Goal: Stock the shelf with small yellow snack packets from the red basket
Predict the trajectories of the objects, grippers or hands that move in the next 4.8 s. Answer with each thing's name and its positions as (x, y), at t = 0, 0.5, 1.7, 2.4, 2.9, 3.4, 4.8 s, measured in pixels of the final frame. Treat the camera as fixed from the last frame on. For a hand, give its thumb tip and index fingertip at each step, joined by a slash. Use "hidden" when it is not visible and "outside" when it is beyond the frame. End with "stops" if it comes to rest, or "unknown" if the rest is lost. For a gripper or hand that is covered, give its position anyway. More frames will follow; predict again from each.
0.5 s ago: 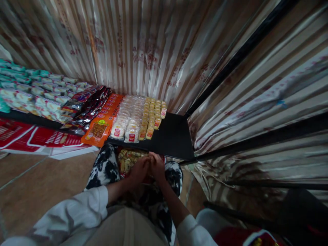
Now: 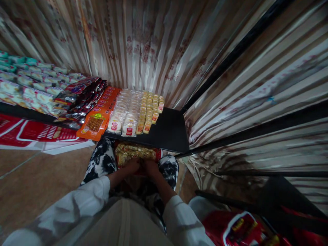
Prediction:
small yellow snack packet: hidden hidden (158, 146) (159, 125) (155, 122) stops
left hand: (138, 165)/(141, 165) (142, 163)/(146, 161) (157, 149)/(159, 148) (160, 136)/(159, 131) unknown
right hand: (146, 163)/(145, 163) (147, 158)/(145, 154) (161, 148)/(159, 145) (160, 128)/(161, 125) (156, 124)/(157, 120) (158, 123)/(158, 119) (148, 154)/(148, 149)

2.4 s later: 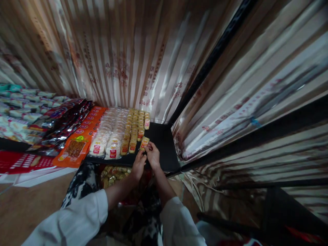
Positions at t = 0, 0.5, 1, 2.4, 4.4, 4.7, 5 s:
small yellow snack packet: (145, 143) (141, 139) stops
right hand: (146, 146)/(146, 143) (142, 142)/(143, 137) (143, 140)/(144, 136) (136, 176)/(136, 170) (127, 180)/(126, 173) (123, 188)/(119, 177) (125, 186)/(124, 179)

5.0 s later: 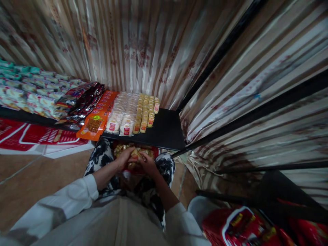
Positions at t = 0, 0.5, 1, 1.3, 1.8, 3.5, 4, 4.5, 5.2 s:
small yellow snack packet: (136, 154) (149, 148) (158, 133) (155, 127) (152, 124) stops
small yellow snack packet: hidden hidden hidden hidden hidden hidden hidden (148, 153) (165, 137)
right hand: (139, 157)/(137, 153) (151, 150)/(150, 146) (159, 137)/(159, 133) (156, 130)/(156, 127) (154, 127)/(154, 123) (146, 154)/(145, 149) (145, 152)/(144, 151) unknown

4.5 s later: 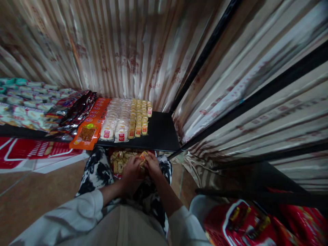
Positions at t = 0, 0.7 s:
small yellow snack packet: (143, 158) (159, 140)
left hand: (139, 165)/(144, 161) (154, 152)/(160, 146)

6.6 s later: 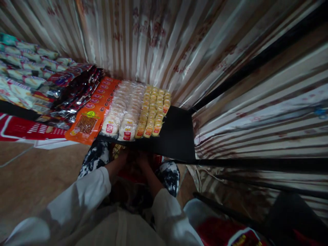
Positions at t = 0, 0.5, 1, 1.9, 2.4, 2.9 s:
small yellow snack packet: hidden hidden (146, 162) (175, 135) (169, 116) (167, 113)
right hand: (136, 154)/(133, 151) (144, 160)/(143, 157) (151, 162)/(155, 156) (173, 139)/(175, 135) (170, 123)/(170, 117) (166, 116)/(168, 110)

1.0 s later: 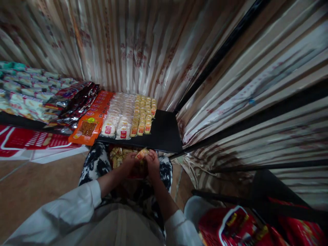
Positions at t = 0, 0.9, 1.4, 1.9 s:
small yellow snack packet: (142, 154) (163, 129) (157, 116) (155, 115)
left hand: (142, 160)/(140, 156) (164, 138)/(162, 134) (163, 123)/(160, 118) unknown
right hand: (146, 154)/(149, 150) (162, 133)/(163, 130) (158, 121)/(158, 117) (155, 117)/(156, 112)

